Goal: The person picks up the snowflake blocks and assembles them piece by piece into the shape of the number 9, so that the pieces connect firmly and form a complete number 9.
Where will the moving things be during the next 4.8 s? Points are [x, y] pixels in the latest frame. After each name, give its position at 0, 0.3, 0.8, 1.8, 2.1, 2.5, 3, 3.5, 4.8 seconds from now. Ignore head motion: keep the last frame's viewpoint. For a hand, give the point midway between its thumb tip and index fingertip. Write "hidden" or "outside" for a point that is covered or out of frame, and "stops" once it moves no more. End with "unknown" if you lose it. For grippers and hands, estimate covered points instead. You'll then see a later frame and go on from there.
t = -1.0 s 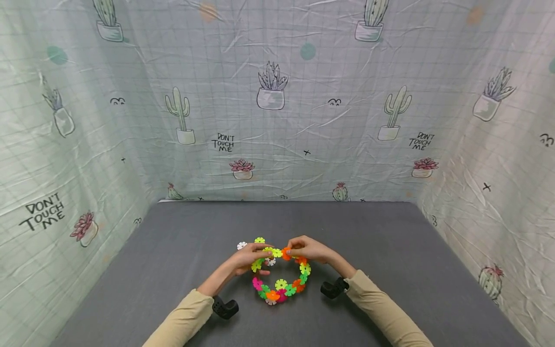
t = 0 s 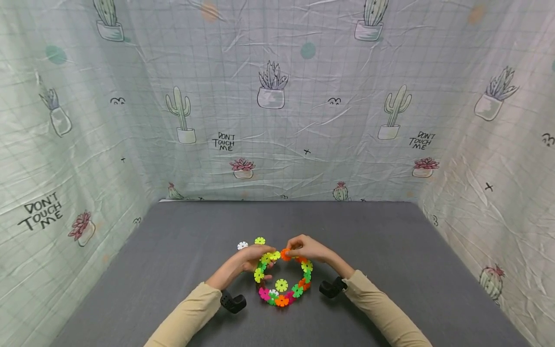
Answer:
multicolored snowflake block ring: [284, 279] [283, 279] [283, 279] [279, 275] [278, 274] [264, 280] [253, 292] [261, 280] [265, 279]
white snowflake block: [271, 261] [271, 261] [271, 261] [271, 261] [271, 261] [271, 261] [268, 261] [271, 250] [273, 246]
left hand: [274, 253] [274, 255] [272, 253] [273, 249] [264, 245] [253, 260] [247, 268] [257, 260] [265, 257]
right hand: [284, 257] [286, 257] [285, 258] [279, 254] [282, 256] [276, 253] [269, 262] [270, 251] [273, 247]

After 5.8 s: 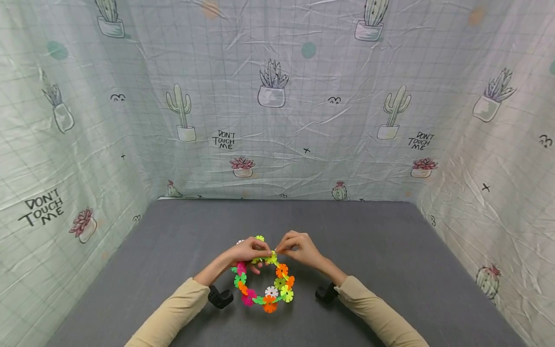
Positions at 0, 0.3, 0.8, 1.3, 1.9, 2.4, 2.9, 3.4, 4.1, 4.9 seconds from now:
multicolored snowflake block ring: [265, 282] [264, 285] [258, 285] [263, 283] [262, 282] [263, 283] [264, 282] [266, 282] [268, 284] [256, 298]
white snowflake block: [276, 251] [277, 252] [276, 254] [287, 246] [282, 256] [281, 255] [281, 254] [282, 255] [280, 256] [266, 265]
left hand: [270, 258] [271, 259] [269, 258] [271, 258] [268, 256] [269, 257] [267, 256] [271, 256] [271, 257] [264, 267]
right hand: [277, 253] [280, 252] [278, 249] [286, 245] [281, 254] [280, 253] [279, 253] [280, 252] [278, 252] [274, 248]

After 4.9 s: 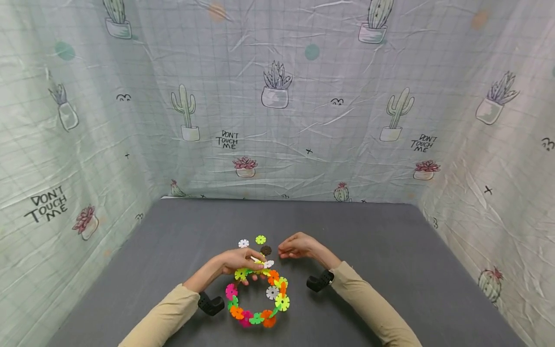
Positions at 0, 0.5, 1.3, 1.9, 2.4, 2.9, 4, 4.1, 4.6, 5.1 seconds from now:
multicolored snowflake block ring: [258, 298] [255, 304] [262, 286] [268, 285] [270, 287] [267, 286] [268, 284] [267, 285] [279, 290] [270, 291]
white snowflake block: [268, 264] [267, 271] [267, 255] [273, 252] [273, 254] [272, 255] [273, 253] [272, 254] [275, 257] [263, 257]
brown snowflake block: [266, 251] [265, 250] [274, 244] [282, 248] [281, 250] [279, 252] [281, 249] [279, 250] [279, 252] [270, 251]
left hand: [266, 267] [264, 274] [263, 259] [268, 255] [269, 258] [269, 259] [271, 256] [271, 257] [274, 256] [269, 261]
right hand: [276, 248] [264, 249] [272, 245] [281, 248] stops

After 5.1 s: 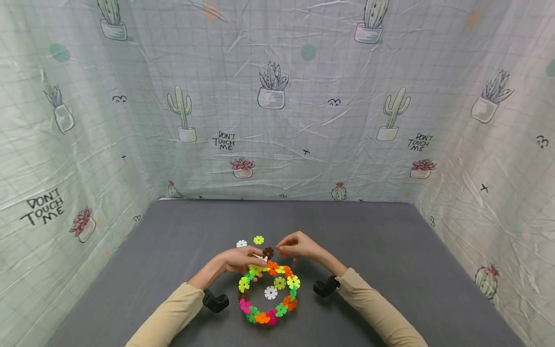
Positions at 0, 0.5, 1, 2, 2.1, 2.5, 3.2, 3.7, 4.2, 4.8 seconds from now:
multicolored snowflake block ring: [269, 293] [254, 286] [259, 282] [266, 288] [266, 288] [265, 285] [260, 299] [260, 297] stops
white snowflake block: [261, 258] [248, 251] [252, 247] [265, 255] [265, 255] [262, 253] [260, 266] stops
brown snowflake block: [268, 253] [254, 247] [259, 242] [271, 248] [271, 248] [268, 247] [267, 260] stops
yellow snowflake block: [279, 283] [281, 269] [282, 255] [277, 242] [277, 242] [274, 240] [274, 255] [268, 250] stops
yellow snowflake block: [258, 240] [258, 240] [258, 240] [258, 240] [258, 240] [258, 240] [259, 241] [278, 241] stops
left hand: [267, 262] [251, 252] [256, 247] [268, 253] [268, 253] [265, 252] [265, 258] [265, 255] [268, 254] [270, 251]
right hand: [275, 251] [279, 284] [281, 258] [277, 241] [276, 241] [270, 239] [256, 242] [275, 241] stops

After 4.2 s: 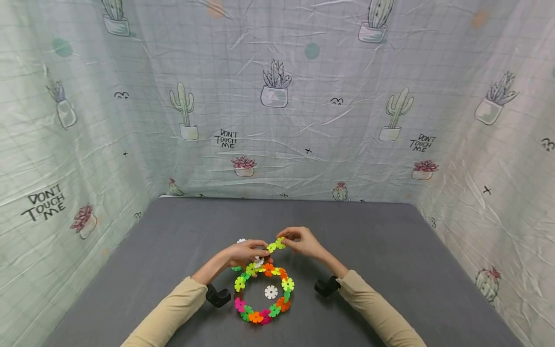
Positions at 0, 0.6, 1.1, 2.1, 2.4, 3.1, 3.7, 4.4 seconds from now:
multicolored snowflake block ring: [264, 294] [264, 294] [260, 297] [242, 293] [244, 283] [250, 294] [252, 298] [250, 301]
white snowflake block: [258, 261] [258, 263] [256, 265] [238, 261] [232, 255] [244, 263] [249, 265] [247, 268]
brown snowflake block: [267, 258] [267, 259] hidden hidden hidden [250, 257] [255, 258] [253, 260]
yellow snowflake block: [271, 248] [272, 248] [269, 252] [254, 247] [242, 238] [255, 248] [261, 251] [260, 256]
yellow snowflake block: [280, 243] [279, 242] [276, 246] [260, 241] [244, 231] [260, 241] [267, 245] [266, 249]
white snowflake block: [257, 256] [257, 256] [257, 256] [257, 256] [261, 249] [270, 233] [271, 239] [271, 244]
left hand: [269, 253] [271, 250] [270, 255] [252, 249] [241, 238] [261, 245] [267, 248] [267, 250]
right hand: [277, 241] [276, 240] [273, 243] [264, 244] [254, 254] [268, 235] [273, 238] [272, 242]

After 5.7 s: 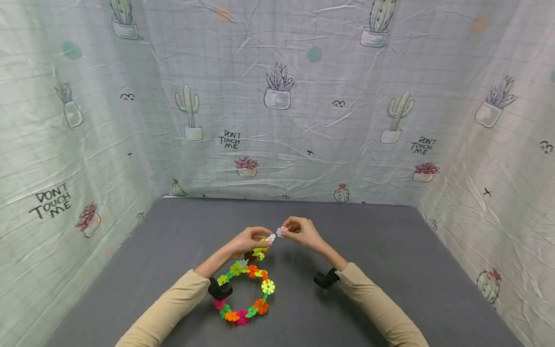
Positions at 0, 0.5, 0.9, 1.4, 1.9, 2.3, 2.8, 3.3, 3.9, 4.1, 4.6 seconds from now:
multicolored snowflake block ring: [244, 295] [244, 295] [243, 296] [242, 296] [223, 297] [224, 298] [231, 295] [231, 296] [237, 304] [254, 314] [241, 306]
white snowflake block: [243, 263] [244, 262] [243, 264] [244, 264] [223, 266] [226, 266] [236, 263] [235, 264] [238, 270] [244, 282] [231, 277]
brown snowflake block: [249, 256] [250, 256] [250, 259] [252, 259] [228, 259] [231, 259] [242, 256] [242, 259] [244, 261] [249, 272] [237, 267]
yellow snowflake block: [258, 251] [258, 251] [259, 254] [247, 254] [236, 254] [240, 253] [250, 253] [250, 254] [252, 258] [256, 264] [242, 260]
yellow snowflake block: [264, 242] [265, 242] [266, 245] [265, 244] [242, 249] [246, 248] [257, 248] [257, 249] [258, 251] [262, 256] [247, 251]
white snowflake block: [271, 237] [273, 237] [273, 242] [273, 238] [250, 239] [254, 241] [266, 241] [265, 243] [266, 245] [267, 250] [253, 244]
white snowflake block: [282, 232] [281, 231] [280, 237] [277, 234] [255, 235] [259, 236] [272, 237] [271, 237] [271, 238] [271, 242] [257, 236]
yellow snowflake block: [261, 255] [261, 255] [261, 255] [261, 255] [261, 255] [266, 250] [281, 233] [281, 233] [277, 234] [277, 236] [262, 229]
left hand: [270, 240] [272, 242] [273, 244] [272, 240] [250, 241] [257, 236] [269, 238] [269, 239] [269, 240] [269, 243] [255, 237]
right hand: [279, 233] [278, 230] [277, 233] [273, 231] [262, 249] [263, 250] [278, 230] [278, 229] [275, 230] [273, 232] [264, 231]

